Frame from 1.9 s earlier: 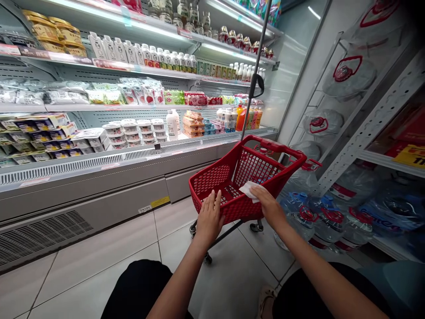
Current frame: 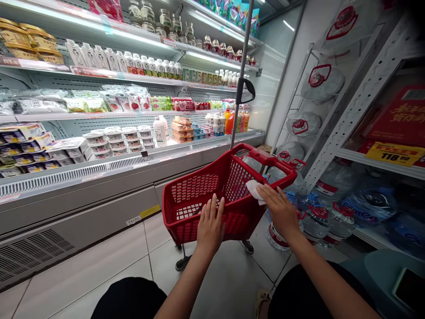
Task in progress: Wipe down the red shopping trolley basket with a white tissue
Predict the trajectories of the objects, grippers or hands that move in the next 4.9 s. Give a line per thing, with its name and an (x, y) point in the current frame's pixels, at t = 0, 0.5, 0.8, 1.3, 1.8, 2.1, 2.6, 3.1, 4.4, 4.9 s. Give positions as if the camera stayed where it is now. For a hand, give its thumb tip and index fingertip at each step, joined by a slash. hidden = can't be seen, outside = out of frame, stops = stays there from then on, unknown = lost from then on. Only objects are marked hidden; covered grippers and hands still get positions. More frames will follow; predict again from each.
red shopping trolley: (224, 197) (226, 196) (226, 195) (228, 196) (229, 197) (232, 202) (233, 210) (235, 210) (237, 206) (240, 206)
white tissue: (256, 191) (256, 189) (233, 200) (263, 184) (248, 197) (254, 197) (263, 199) (237, 222) (245, 212) (273, 197)
left hand: (223, 219)/(225, 199) (225, 219)/(228, 199) (227, 220)/(229, 199) (228, 220)/(229, 199) (224, 224)/(227, 202) (228, 227)/(230, 204) (228, 238)/(231, 212) (228, 239)/(231, 212) (233, 238)/(232, 213) (218, 242)/(224, 218)
right hand: (270, 203)/(255, 188) (269, 198)/(255, 187) (250, 208)/(236, 196) (278, 196)/(263, 181) (264, 206)/(248, 195) (267, 206)/(251, 195) (277, 212)/(262, 197) (251, 231)/(234, 218) (256, 221)/(243, 207) (294, 208)/(279, 195)

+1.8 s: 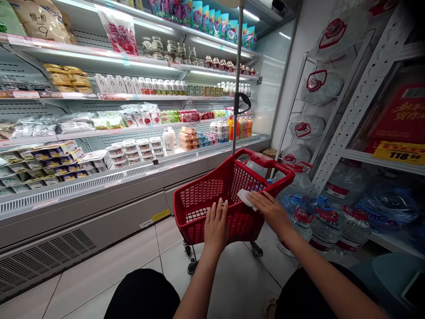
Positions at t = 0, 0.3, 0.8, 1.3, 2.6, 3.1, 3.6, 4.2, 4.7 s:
red shopping trolley: (230, 198) (233, 203) (233, 209) (235, 209) (237, 206) (239, 206) (239, 203) (242, 198) (244, 196)
white tissue: (247, 198) (252, 198) (260, 199) (237, 220) (243, 211) (269, 197) (232, 213) (239, 221) (251, 211)
left hand: (226, 223)/(228, 202) (230, 225)/(230, 204) (229, 235)/(231, 211) (229, 236)/(231, 211) (233, 235)/(231, 212) (221, 238)/(224, 216) (224, 239)/(221, 216) (227, 241)/(224, 219) (226, 233)/(227, 219)
right hand: (262, 206)/(246, 196) (264, 206)/(250, 196) (274, 211)/(258, 197) (249, 228)/(233, 216) (254, 219)/(242, 206) (289, 207)/(273, 195) (248, 221)/(235, 210) (236, 232)/(223, 220) (254, 220)/(242, 206)

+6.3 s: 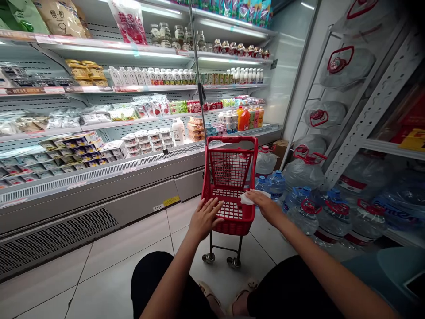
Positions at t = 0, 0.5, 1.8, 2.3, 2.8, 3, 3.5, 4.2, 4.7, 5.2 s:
red shopping trolley: (228, 186) (226, 183) (224, 182) (216, 189) (218, 191) (220, 190) (227, 193) stops
white tissue: (248, 198) (244, 211) (255, 207) (258, 203) (254, 209) (257, 207) (252, 204) (275, 204) (223, 194) (261, 204)
left hand: (225, 220)/(226, 203) (229, 214)/(227, 198) (250, 228)/(257, 209) (223, 211)/(227, 192) (233, 216)/(237, 193) (227, 212)/(233, 191) (222, 207)/(228, 187) (219, 206)/(224, 189) (210, 200)/(216, 182) (211, 205)/(219, 188)
right hand: (259, 202)/(244, 194) (245, 221)/(232, 207) (262, 215)/(256, 200) (270, 208)/(261, 195) (248, 216)/(239, 199) (259, 214)/(246, 199) (256, 211)/(247, 195) (281, 212)/(272, 195) (209, 201)/(202, 188) (267, 213)/(254, 196)

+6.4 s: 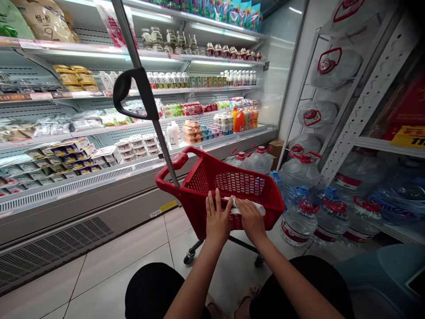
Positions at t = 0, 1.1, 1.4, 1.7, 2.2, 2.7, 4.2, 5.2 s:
red shopping trolley: (222, 195) (218, 187) (218, 190) (219, 189) (216, 190) (215, 190) (239, 191) (239, 192)
white tissue: (246, 206) (243, 221) (242, 222) (255, 218) (258, 217) (215, 236) (230, 209) (272, 181)
left hand: (225, 217)/(233, 195) (222, 206)/(216, 191) (215, 207)/(212, 195) (224, 212)/(218, 199) (213, 214)/(214, 197) (204, 213)/(200, 200) (222, 218)/(216, 200) (236, 218)/(230, 198)
right hand: (246, 212)/(235, 196) (257, 235)/(239, 218) (257, 229)/(239, 217) (261, 227)/(244, 211) (261, 223)/(245, 215) (230, 237)/(213, 231) (240, 215)/(225, 203) (288, 191)/(274, 178)

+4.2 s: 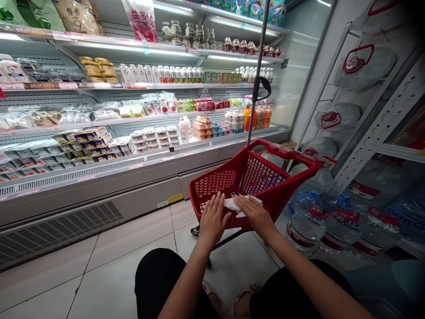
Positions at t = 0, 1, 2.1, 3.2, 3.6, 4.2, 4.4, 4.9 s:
red shopping trolley: (250, 188) (250, 189) (252, 188) (240, 183) (236, 181) (234, 183) (234, 182) (234, 186)
white tissue: (240, 205) (284, 181) (258, 197) (256, 185) (252, 191) (249, 197) (244, 202) (256, 217)
left hand: (230, 212)/(226, 195) (245, 214)/(240, 194) (243, 214)/(239, 196) (214, 216)/(214, 203) (227, 223)/(223, 206) (221, 217)/(219, 199) (226, 214)/(222, 198) (237, 223)/(236, 203)
right hand: (249, 211)/(234, 199) (301, 193)/(287, 178) (269, 206)/(255, 192) (267, 191)/(254, 180) (255, 199)/(242, 186) (257, 201)/(243, 191) (257, 205)/(243, 193) (269, 230)/(254, 213)

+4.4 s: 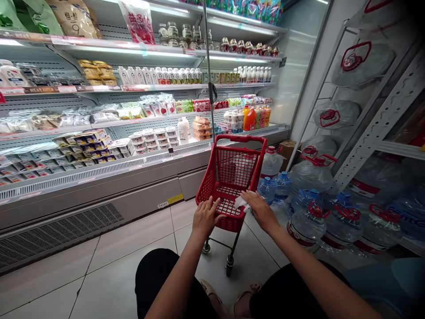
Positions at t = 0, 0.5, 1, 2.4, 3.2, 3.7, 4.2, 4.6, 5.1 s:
red shopping trolley: (231, 183) (231, 186) (226, 185) (214, 193) (221, 192) stops
white tissue: (242, 202) (253, 217) (261, 206) (267, 214) (267, 201) (206, 193) (262, 203) (232, 199) (273, 203)
left hand: (223, 214)/(220, 199) (234, 223)/(233, 203) (238, 228)/(237, 215) (236, 216)/(233, 196) (220, 202)/(217, 188) (224, 202)/(225, 181) (219, 205)/(221, 190) (221, 204)/(221, 186) (220, 204)/(223, 187)
right hand: (254, 205)/(240, 193) (266, 230)/(251, 213) (274, 216)/(260, 200) (272, 221)/(262, 202) (270, 206)/(262, 190) (204, 202)/(195, 191) (270, 211)/(260, 194) (231, 206)/(222, 190) (282, 210)/(273, 194)

